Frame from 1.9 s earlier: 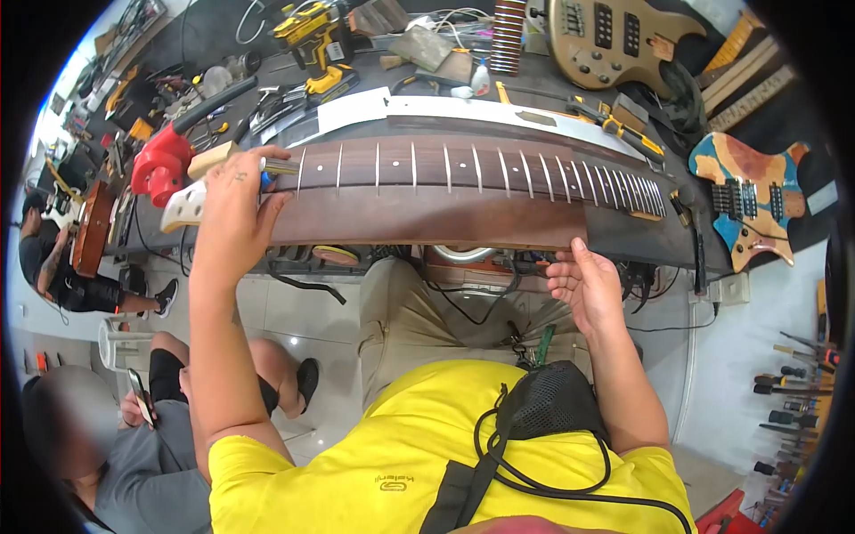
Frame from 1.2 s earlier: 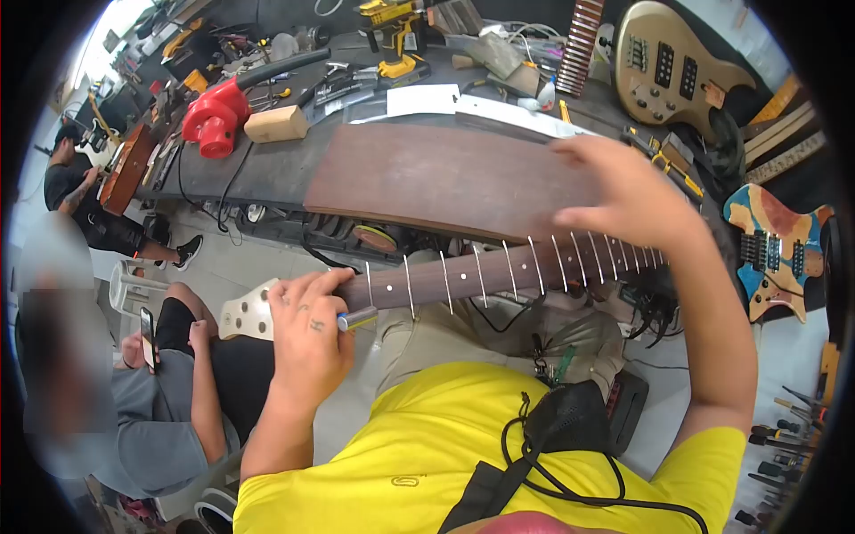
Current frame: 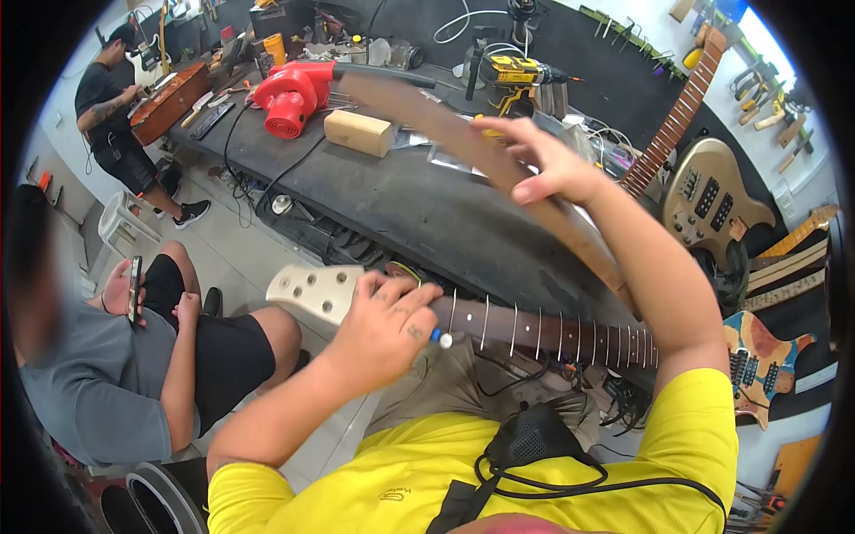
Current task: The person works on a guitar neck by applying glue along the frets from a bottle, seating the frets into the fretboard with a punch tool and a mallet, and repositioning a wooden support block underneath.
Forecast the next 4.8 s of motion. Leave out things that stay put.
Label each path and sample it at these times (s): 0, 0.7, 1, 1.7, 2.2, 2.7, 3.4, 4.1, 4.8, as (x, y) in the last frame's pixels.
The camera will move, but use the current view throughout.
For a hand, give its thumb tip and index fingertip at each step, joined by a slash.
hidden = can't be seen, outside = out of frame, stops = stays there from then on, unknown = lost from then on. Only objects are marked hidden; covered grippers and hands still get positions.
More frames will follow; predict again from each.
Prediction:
fretted guitar neck with pale headstock: (501, 326) (554, 257) stops
dark brown wooden board: (501, 163) (668, 411) (609, 513) (386, 414) (326, 424) (382, 383) (404, 309) hidden hidden
blue-handled fret punch: (440, 336) (382, 245) (167, 367) (214, 410) (138, 496) (325, 397) (334, 315) (425, 285) (561, 239)
left hand: (420, 326)/(423, 319) (429, 265)/(411, 254) (161, 324)/(179, 280) (258, 416)/(231, 399) (168, 495)/(142, 471) (358, 392)/(337, 389) (362, 303)/(350, 304) (372, 225)/(375, 225) (567, 250)/(564, 237)
right hand: (516, 195)/(480, 120) (704, 480)/(696, 264) (678, 495)/(630, 271) (421, 458)/(374, 382) (367, 416)/(366, 360) (378, 342)/(406, 330) (508, 315)/(507, 300) (479, 275)/(478, 271) (700, 393)/(708, 391)

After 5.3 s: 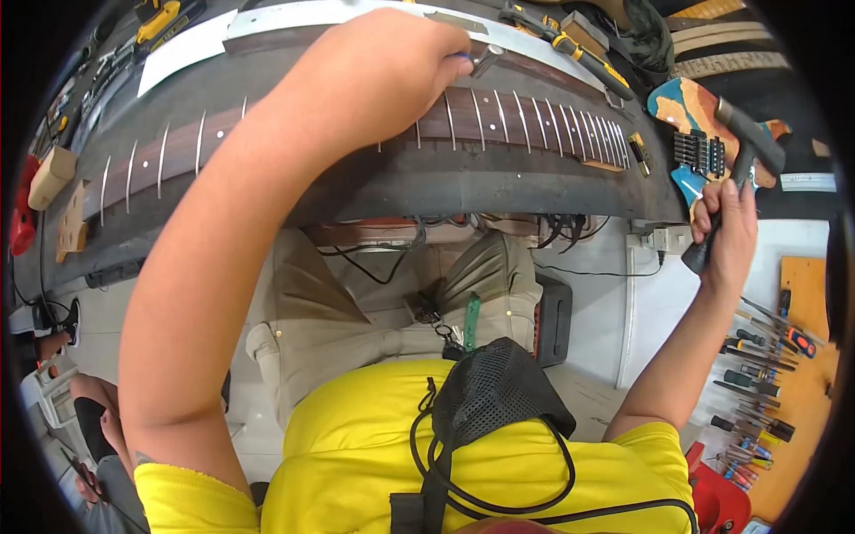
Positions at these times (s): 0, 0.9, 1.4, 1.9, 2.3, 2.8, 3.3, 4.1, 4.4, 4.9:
blue-handled fret punch: (476, 60) (469, 70) (465, 72) (470, 71) (473, 69) (479, 131) (468, 133) (468, 133) (470, 118) (467, 118)
black mallet: (737, 167) (635, 66) (579, 47) (659, 50) (655, 64) (639, 151) (600, 182) (688, 204) (684, 147) (627, 133)
left hand: (464, 61)/(448, 50) (458, 73)/(429, 74) (455, 78)/(429, 82) (460, 77)/(437, 78) (462, 77)/(443, 72) (465, 144)/(465, 129) (460, 145)/(475, 127) (458, 143)/(470, 127) (464, 129)/(470, 115) (458, 128)/(467, 113)
right hand: (729, 174)/(719, 155) (622, 53)/(614, 2) (621, 56)/(623, 2) (622, 30)/outside (646, 67)/(646, 9) (640, 218)/(681, 145) (586, 233)/(592, 193) (605, 249)/(641, 177) (650, 218)/(704, 141) (646, 200)/(699, 127)

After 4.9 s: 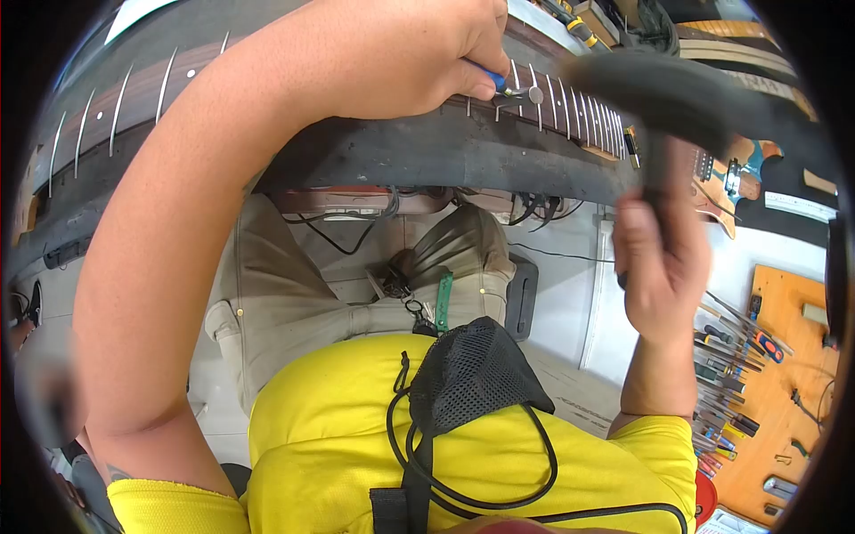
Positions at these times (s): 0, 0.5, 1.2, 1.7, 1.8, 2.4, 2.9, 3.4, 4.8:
fretted guitar neck with pale headstock: (163, 85) (163, 85) (319, 53) (279, 63) (282, 59) (246, 60) (259, 53) (250, 142) (327, 105)
blue-handled fret punch: (498, 84) outside (188, 27) (188, 27) (188, 27) (188, 27) (188, 27) (188, 27) outside
black mallet: (657, 133) (673, 120) (652, 140) (668, 165) stops
left hand: (485, 94)/(493, 79) outside (77, 125)/(77, 84) unknown
right hand: (670, 204)/(728, 146) (661, 150)/(674, 120) (659, 163)/(675, 146) (620, 161)/(643, 141) (619, 161)/(642, 140) (612, 156)/(631, 135) (613, 155)/(633, 133) (600, 145)/(622, 118) (601, 151)/(622, 120)

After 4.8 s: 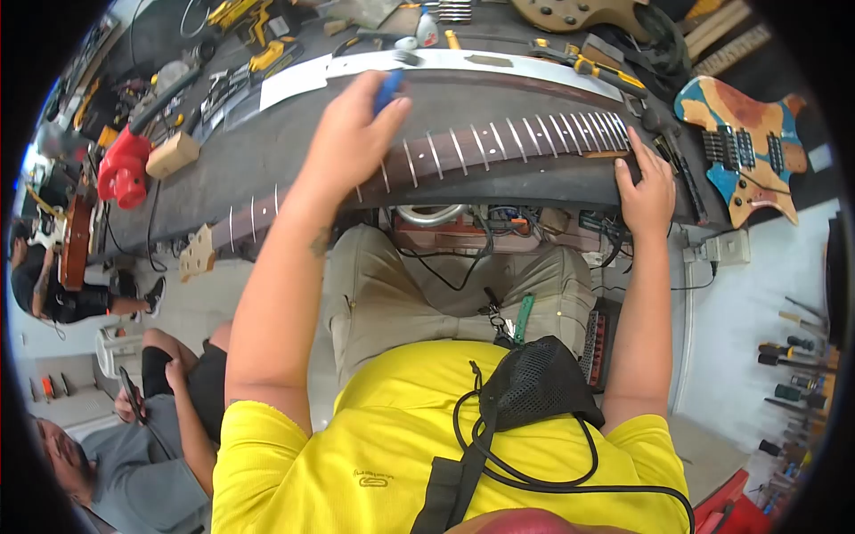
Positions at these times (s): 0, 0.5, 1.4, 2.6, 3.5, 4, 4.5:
fretted guitar neck with pale headstock: (414, 159) (432, 161) (443, 157) (451, 159) (330, 183) stops
blue-handled fret punch: (391, 84) (455, 124) (449, 113) (464, 127) (466, 148) stops
black mallet: (679, 160) (679, 160) (679, 160) (679, 160) (684, 105) (514, 124) (492, 133)
left hand: (406, 97)/(398, 86) (449, 127)/(446, 108) (452, 128)/(445, 115) (448, 136)/(443, 123) (446, 157)/(456, 136) (449, 149)/(459, 131) (448, 147)/(458, 131)
right hand: (621, 160)/(630, 127) (620, 158)/(628, 126) (621, 159)/(629, 126) (620, 158)/(628, 127) (684, 131)/(685, 99) (565, 176)/(562, 106) (552, 190)/(540, 126)

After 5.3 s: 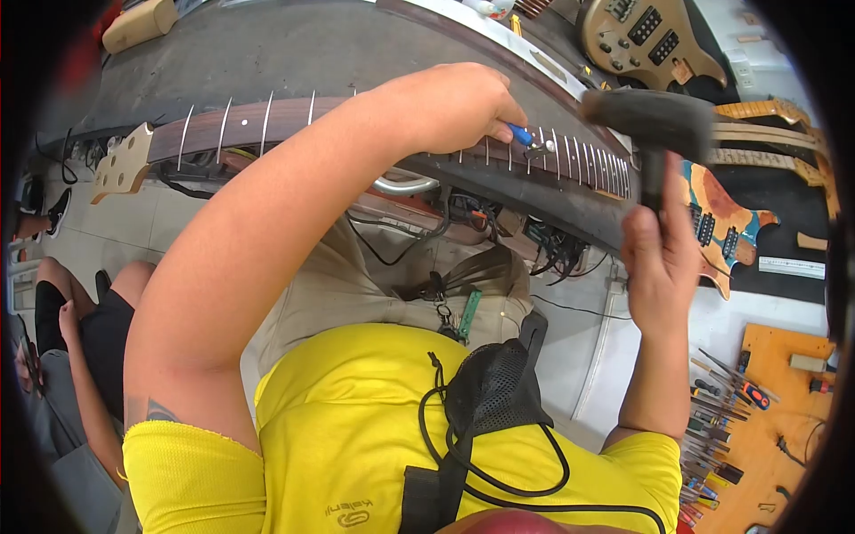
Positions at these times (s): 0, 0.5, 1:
black mallet: (652, 154) (644, 148) (611, 157)
right hand: (640, 203)/(662, 151) (644, 199)/(661, 142) (610, 205)/(611, 155)

